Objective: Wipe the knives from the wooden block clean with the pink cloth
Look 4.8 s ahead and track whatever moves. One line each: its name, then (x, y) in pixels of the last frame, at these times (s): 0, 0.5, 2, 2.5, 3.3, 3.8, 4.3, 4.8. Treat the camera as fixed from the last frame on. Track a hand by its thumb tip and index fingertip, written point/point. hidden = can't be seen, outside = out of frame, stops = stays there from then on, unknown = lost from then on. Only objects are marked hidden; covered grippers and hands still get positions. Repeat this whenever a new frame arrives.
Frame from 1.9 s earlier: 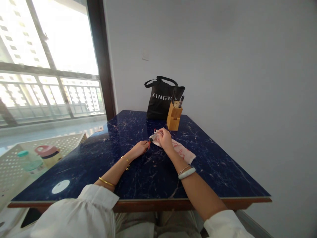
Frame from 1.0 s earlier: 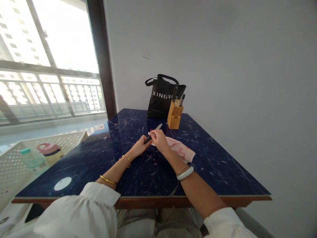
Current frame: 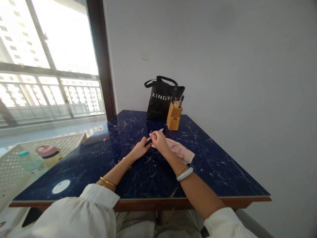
small black-handled knife: (153, 138) (152, 138) (149, 132) (150, 134) (147, 131) (145, 130) (150, 132) (150, 132)
pink patterned cloth: (177, 149) (180, 146) (173, 148) (173, 148) (170, 148) (171, 149) (172, 149) (174, 148)
left hand: (151, 144)/(148, 144) (152, 144)/(147, 144) (137, 131)/(151, 137) (139, 131)/(151, 137) (137, 131)/(150, 133) (143, 136)/(146, 132) (151, 143)/(151, 136) (149, 145)/(153, 134)
right hand: (154, 136)/(152, 135) (164, 130)/(163, 129) (147, 141)/(144, 141) (150, 138)/(147, 138) (144, 144)/(140, 143) (146, 142)/(143, 142) (150, 137)/(147, 137) (153, 134)/(151, 134)

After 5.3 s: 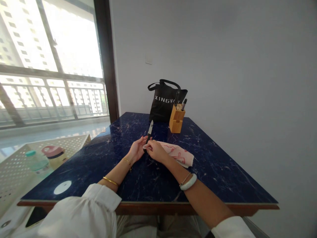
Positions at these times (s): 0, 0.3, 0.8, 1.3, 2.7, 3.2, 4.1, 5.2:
small black-handled knife: (150, 134) (152, 137) (154, 138) (158, 139) (155, 138) (157, 141) (147, 137) (198, 105)
left hand: (145, 138)/(149, 137) (151, 143)/(152, 138) (152, 144)/(155, 138) (155, 146)/(156, 139) (156, 148)/(157, 140) (156, 150)/(158, 142) (146, 139)/(150, 137) (151, 149)/(154, 144)
right hand: (148, 148)/(146, 150) (158, 140)/(156, 139) (157, 138)/(156, 139) (170, 130)/(169, 131) (159, 137)/(157, 137) (165, 135)/(162, 135) (149, 147)/(146, 148) (209, 102)/(206, 103)

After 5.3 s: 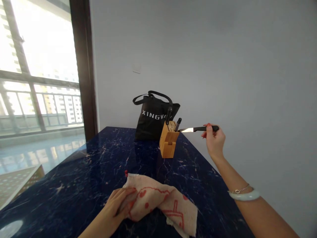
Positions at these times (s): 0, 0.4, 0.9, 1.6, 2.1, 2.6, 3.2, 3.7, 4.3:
small black-handled knife: (196, 130) (182, 121) (181, 124) stops
pink patterned cloth: (160, 198) (159, 196) (159, 196) (157, 199) (157, 204) (157, 192) (158, 196) (164, 192) (154, 188)
left hand: (130, 203)/(136, 192) (130, 204)/(137, 192) (129, 203)/(137, 192) (125, 188)/(125, 182) (129, 209)/(125, 187) (127, 194)/(123, 179) (118, 215)/(132, 202) (121, 169)/(130, 158) (120, 173)/(126, 170)
right hand: (209, 126)/(206, 125) (184, 111)/(183, 117) (190, 140)/(190, 134) (178, 205)/(179, 191) (185, 215)/(188, 204) (187, 180)/(187, 170) (188, 193)/(189, 194) (202, 167)/(200, 165) (184, 179)/(183, 177)

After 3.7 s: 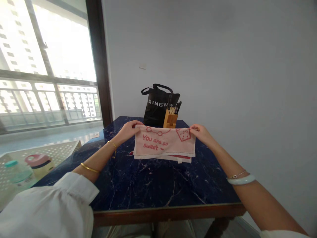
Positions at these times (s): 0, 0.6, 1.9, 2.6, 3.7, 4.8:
pink patterned cloth: (164, 143) (159, 147) (160, 149) (163, 147) (157, 146) (158, 147)
left hand: (138, 130)/(143, 126) (137, 138)/(140, 138) (163, 156)/(164, 146) (164, 153)/(165, 146) (149, 140)/(146, 135) (150, 144)/(147, 139)
right hand: (190, 130)/(190, 131) (179, 143)/(179, 143) (180, 149)/(184, 152) (169, 134)/(171, 128) (163, 136)/(163, 136) (164, 145)/(169, 150)

